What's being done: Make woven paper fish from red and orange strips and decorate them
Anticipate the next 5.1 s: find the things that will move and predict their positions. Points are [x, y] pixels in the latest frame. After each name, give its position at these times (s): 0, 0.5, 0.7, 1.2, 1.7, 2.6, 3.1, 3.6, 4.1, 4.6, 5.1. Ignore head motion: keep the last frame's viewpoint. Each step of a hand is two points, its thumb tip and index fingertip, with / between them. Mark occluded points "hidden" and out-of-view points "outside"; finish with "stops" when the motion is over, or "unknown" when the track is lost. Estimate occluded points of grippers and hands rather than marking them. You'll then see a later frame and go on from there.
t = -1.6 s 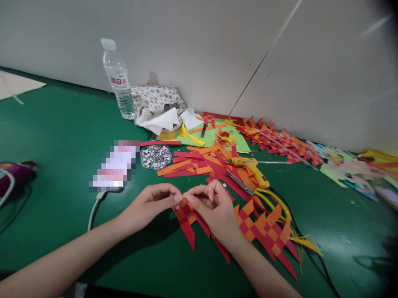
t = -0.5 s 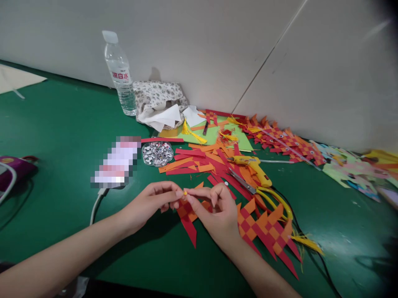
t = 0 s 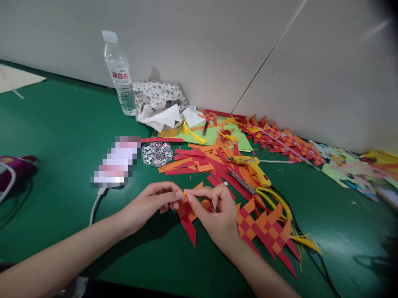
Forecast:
left hand: [184, 192]/[181, 201] [187, 197]/[185, 208] [185, 199]/[183, 207] [175, 197]/[185, 195] [178, 195]/[185, 191] [181, 189]/[181, 192] [186, 187]/[182, 193] [184, 190]/[185, 194] [184, 194]/[185, 199] [184, 193]/[185, 199] [185, 191]/[184, 196]
right hand: [193, 195]/[215, 205] [192, 197]/[211, 212] [193, 195]/[213, 206] [191, 193]/[214, 200] [192, 192]/[214, 202] [188, 194]/[207, 198] [191, 190]/[209, 200] [191, 189]/[212, 196] [192, 193]/[214, 196] [195, 193]/[214, 192] [199, 184]/[200, 179]

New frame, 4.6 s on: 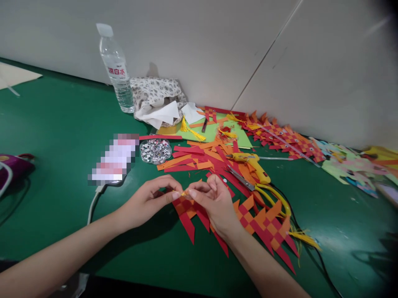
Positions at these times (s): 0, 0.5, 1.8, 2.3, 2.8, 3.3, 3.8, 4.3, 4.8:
yellow hot glue gun: [250, 161] [250, 161] [252, 162] [254, 155] [216, 169] [208, 174] stops
small orange paper piece: [184, 194] [184, 190] [178, 181] [173, 174] [178, 186] [176, 196] stops
left hand: [182, 190]/[183, 196] [184, 188]/[183, 193] [174, 183]/[176, 181] [170, 176]/[172, 175] [174, 187]/[176, 190] [172, 193]/[174, 198] stops
right hand: [193, 190]/[212, 189] [197, 181]/[198, 176] [252, 164]/[262, 158] [248, 172]/[277, 155] [217, 182]/[231, 169] [213, 186]/[225, 172] [213, 185]/[224, 173] [213, 185]/[223, 173] [214, 186]/[224, 181]

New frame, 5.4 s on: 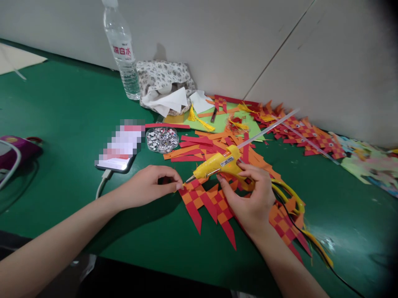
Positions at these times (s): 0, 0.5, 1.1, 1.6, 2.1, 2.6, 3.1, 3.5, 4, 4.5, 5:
yellow hot glue gun: [224, 162] [219, 163] [220, 163] [216, 165] [217, 165] [219, 164] [220, 163] [221, 163] [221, 163] [227, 161] [226, 162]
right hand: [224, 176]/[239, 172] [221, 176]/[235, 173] [221, 176]/[234, 174] [220, 178]/[232, 176] [221, 177]/[233, 177] [223, 177]/[234, 177] [223, 177]/[236, 178] [222, 177]/[237, 177] [221, 177]/[237, 177] [224, 176]/[242, 177] [224, 175]/[241, 177]

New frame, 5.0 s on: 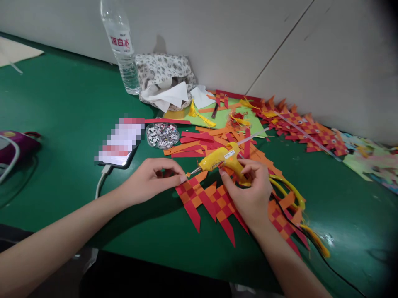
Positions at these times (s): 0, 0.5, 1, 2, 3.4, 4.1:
small orange paper piece: [188, 175] [187, 177] [182, 182] [180, 183] [187, 179] [188, 181]
right hand: [225, 171]/[242, 173] [222, 173]/[239, 174] [221, 173]/[241, 174] [221, 175]/[244, 180] [201, 178]/[198, 179] [198, 177]/[195, 180]

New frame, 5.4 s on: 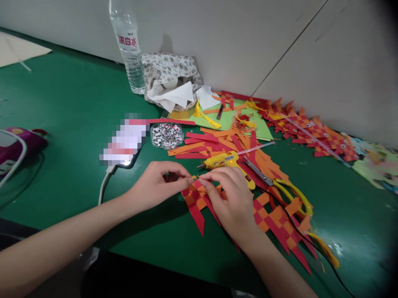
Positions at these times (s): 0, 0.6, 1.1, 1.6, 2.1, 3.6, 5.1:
left hand: [192, 178]/[192, 185] [191, 181]/[193, 186] [191, 181]/[192, 187] [189, 178]/[188, 184] [191, 178]/[189, 184] [191, 174]/[188, 180] [192, 216]/[189, 220]
right hand: [206, 179]/[203, 179] [204, 181]/[200, 181] [202, 179]/[201, 183] [212, 174]/[211, 178] [214, 174]/[212, 177] [219, 175]/[213, 182] [171, 150]/[174, 155]

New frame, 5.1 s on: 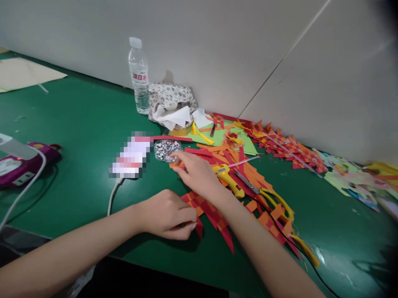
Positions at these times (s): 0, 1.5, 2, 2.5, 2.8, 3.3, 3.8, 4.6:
yellow hot glue gun: [225, 174] [225, 174] [225, 174] [225, 174] [225, 174] [221, 173] [223, 170] [216, 177]
left hand: [192, 220]/[190, 225] [194, 223]/[190, 224] [193, 223]/[189, 224] [193, 223]/[190, 223] [193, 221]/[189, 220] [177, 188]/[177, 190] [178, 196]/[180, 197] [177, 193]/[183, 192]
right hand: [174, 163]/[176, 167] [177, 167]/[183, 167] [176, 170]/[173, 163] [172, 171]/[170, 149] [191, 162]/[181, 153] [222, 182]/[231, 168] [223, 182]/[233, 168] [219, 189]/[226, 175]

